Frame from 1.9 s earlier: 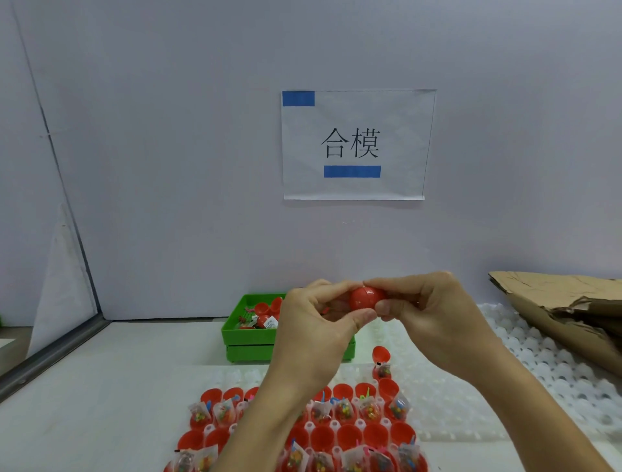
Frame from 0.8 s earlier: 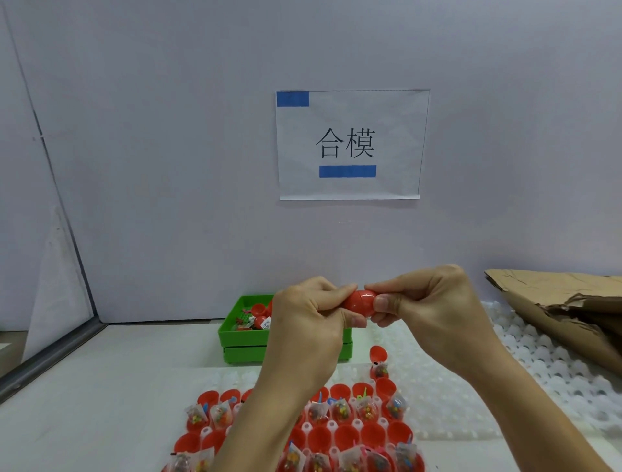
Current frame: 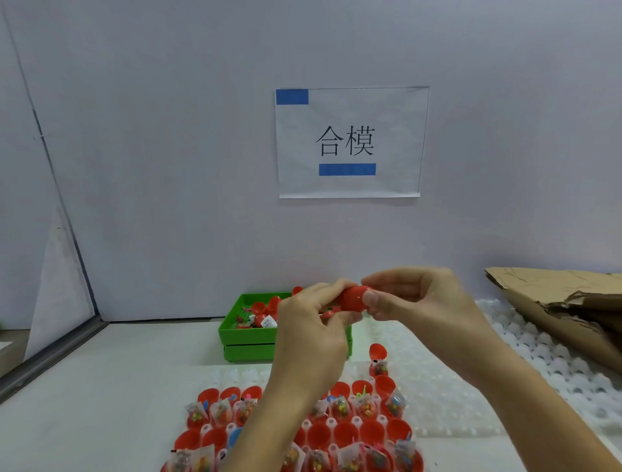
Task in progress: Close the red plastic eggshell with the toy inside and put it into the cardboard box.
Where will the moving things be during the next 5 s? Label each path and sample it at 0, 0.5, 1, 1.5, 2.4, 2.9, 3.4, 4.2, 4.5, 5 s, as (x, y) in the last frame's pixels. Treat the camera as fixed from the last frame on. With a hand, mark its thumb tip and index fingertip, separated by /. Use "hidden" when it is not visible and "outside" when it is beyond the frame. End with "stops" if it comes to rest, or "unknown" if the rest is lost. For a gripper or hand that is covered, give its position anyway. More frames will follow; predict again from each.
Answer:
red plastic eggshell: (356, 298) (367, 296) (369, 291) (382, 289) (355, 283) (351, 290) (361, 292) (354, 294) (354, 299) (353, 307)
left hand: (352, 306)/(370, 291) (383, 320)/(368, 262) (384, 300)/(360, 266) (380, 302)/(384, 278) (368, 290)/(368, 268) (364, 286)/(376, 282) (371, 308)/(365, 265) (371, 306)/(353, 274) (347, 307)/(356, 289) (345, 314)/(355, 311)
right hand: (359, 297)/(361, 281) (371, 286)/(342, 289) (365, 293)/(352, 275) (396, 264)/(351, 283) (353, 279)/(339, 272) (354, 288)/(335, 286) (370, 262)/(339, 289) (360, 288)/(356, 279) (361, 297)/(353, 282) (359, 307)/(347, 296)

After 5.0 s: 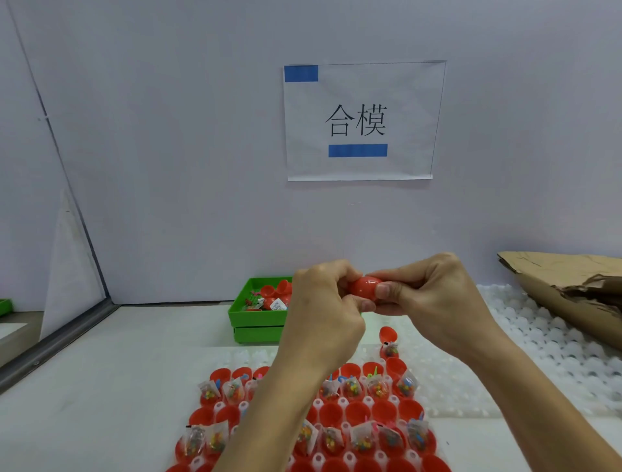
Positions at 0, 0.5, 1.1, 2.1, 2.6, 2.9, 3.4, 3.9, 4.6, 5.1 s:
red plastic eggshell: (366, 288) (373, 271) (373, 279) (373, 259) (363, 258) (358, 264) (371, 267) (352, 249) (341, 256) (369, 258)
left hand: (358, 295)/(369, 291) (379, 288)/(375, 253) (361, 282)/(371, 297) (374, 269)/(372, 247) (383, 262)/(365, 243) (371, 264)/(361, 246) (384, 278)/(378, 248) (348, 253)/(355, 255) (339, 252)/(351, 262) (367, 252)/(353, 251)
right hand: (372, 288)/(361, 277) (380, 260)/(368, 261) (377, 257)/(379, 283) (397, 245)/(381, 256) (375, 253)/(347, 256) (359, 259)/(340, 261) (375, 251)/(346, 275) (389, 238)/(355, 285) (361, 266)/(362, 244) (361, 271)/(354, 249)

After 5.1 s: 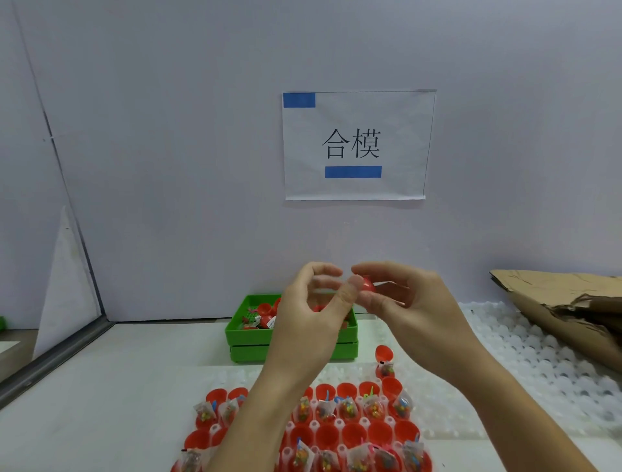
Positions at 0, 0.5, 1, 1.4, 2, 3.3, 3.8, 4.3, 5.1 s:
red plastic eggshell: (363, 286) (359, 282) (336, 292) (355, 293) (351, 302) (570, 296) (591, 291) hidden hidden
red plastic eggshell: (385, 362) (385, 362) (385, 362) (385, 362) (385, 362) (385, 362) (385, 362) (385, 362) (362, 335)
left hand: (361, 275)/(348, 273) (375, 291)/(365, 262) (354, 302)/(355, 280) (357, 306)/(340, 249) (349, 297)/(353, 295) (361, 296)/(366, 298) (338, 314)/(343, 319) (345, 318)/(350, 323) (374, 348)/(359, 316)
right hand: (356, 292)/(349, 270) (372, 264)/(340, 283) (360, 276)/(350, 287) (364, 289)/(351, 287) (352, 316)/(351, 283) (505, 290)/(496, 285) (408, 330)/(391, 322) (394, 346)/(379, 334) (382, 328)/(372, 331)

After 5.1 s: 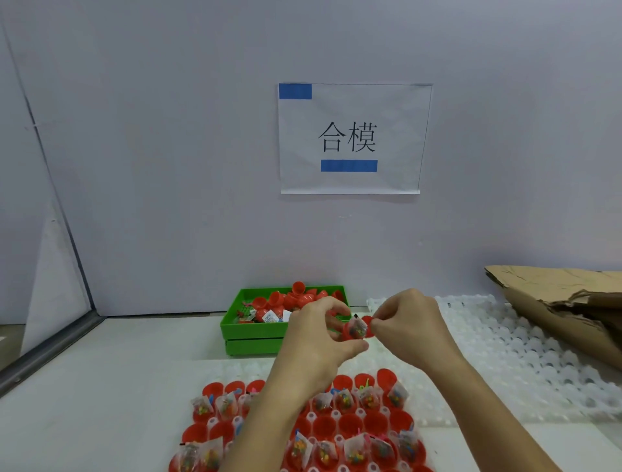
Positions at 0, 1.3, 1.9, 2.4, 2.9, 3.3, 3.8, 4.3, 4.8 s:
red plastic eggshell: (359, 328) (367, 291) (372, 298) (364, 292) (361, 287) (362, 290) (363, 292) (369, 290) (369, 298)
left hand: (371, 341)/(356, 310) (360, 300)/(358, 276) (365, 306)/(375, 285) (370, 303)/(368, 276) (367, 300)/(360, 266) (365, 303)/(360, 269) (365, 302)/(362, 274) (372, 300)/(370, 277) (369, 304)/(373, 277)
right hand: (377, 321)/(368, 324) (381, 272)/(376, 249) (383, 298)/(366, 283) (376, 295)/(365, 276) (367, 294)/(358, 277) (367, 294)/(362, 286) (370, 296)/(365, 290) (372, 299)/(368, 289) (373, 306)/(367, 296)

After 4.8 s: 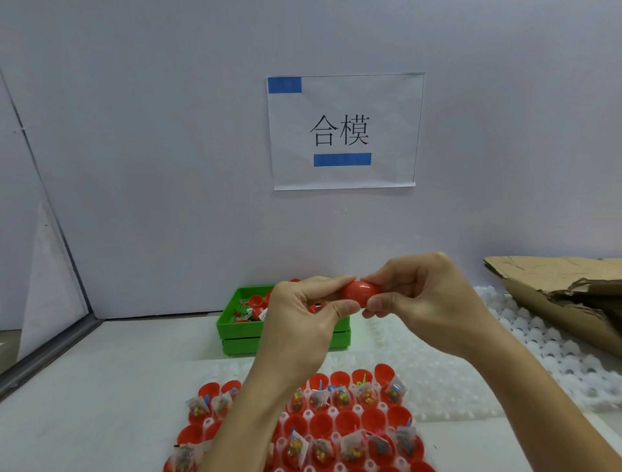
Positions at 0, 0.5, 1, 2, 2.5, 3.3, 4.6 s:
red plastic eggshell: (361, 293) (354, 292) (348, 287) (342, 293) (348, 283) (356, 280) (350, 285)
left hand: (361, 299)/(364, 271) (336, 294)/(353, 275) (350, 294)/(355, 270) (354, 290)/(359, 279) (359, 286)/(354, 267) (366, 290)/(358, 268) (345, 285)/(358, 270)
right hand: (366, 301)/(359, 291) (367, 295)/(358, 294) (359, 277)/(351, 270) (337, 288)/(322, 284) (351, 285)/(331, 271) (366, 262)/(333, 273) (351, 280)/(345, 272)

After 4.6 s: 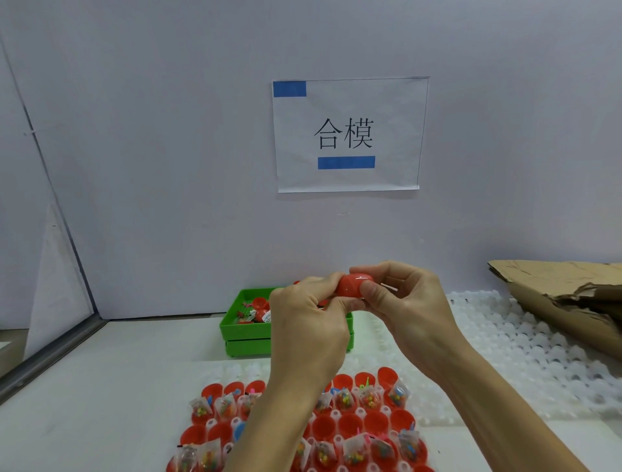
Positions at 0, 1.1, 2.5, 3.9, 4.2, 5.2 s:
left hand: (348, 287)/(362, 272) (365, 285)/(352, 265) (347, 293)/(359, 285) (368, 280)/(375, 274) (384, 291)/(366, 258) (377, 291)/(365, 267)
right hand: (355, 282)/(349, 274) (366, 278)/(361, 266) (360, 289)/(354, 275) (349, 288)/(330, 279) (359, 280)/(336, 269) (367, 278)/(355, 264)

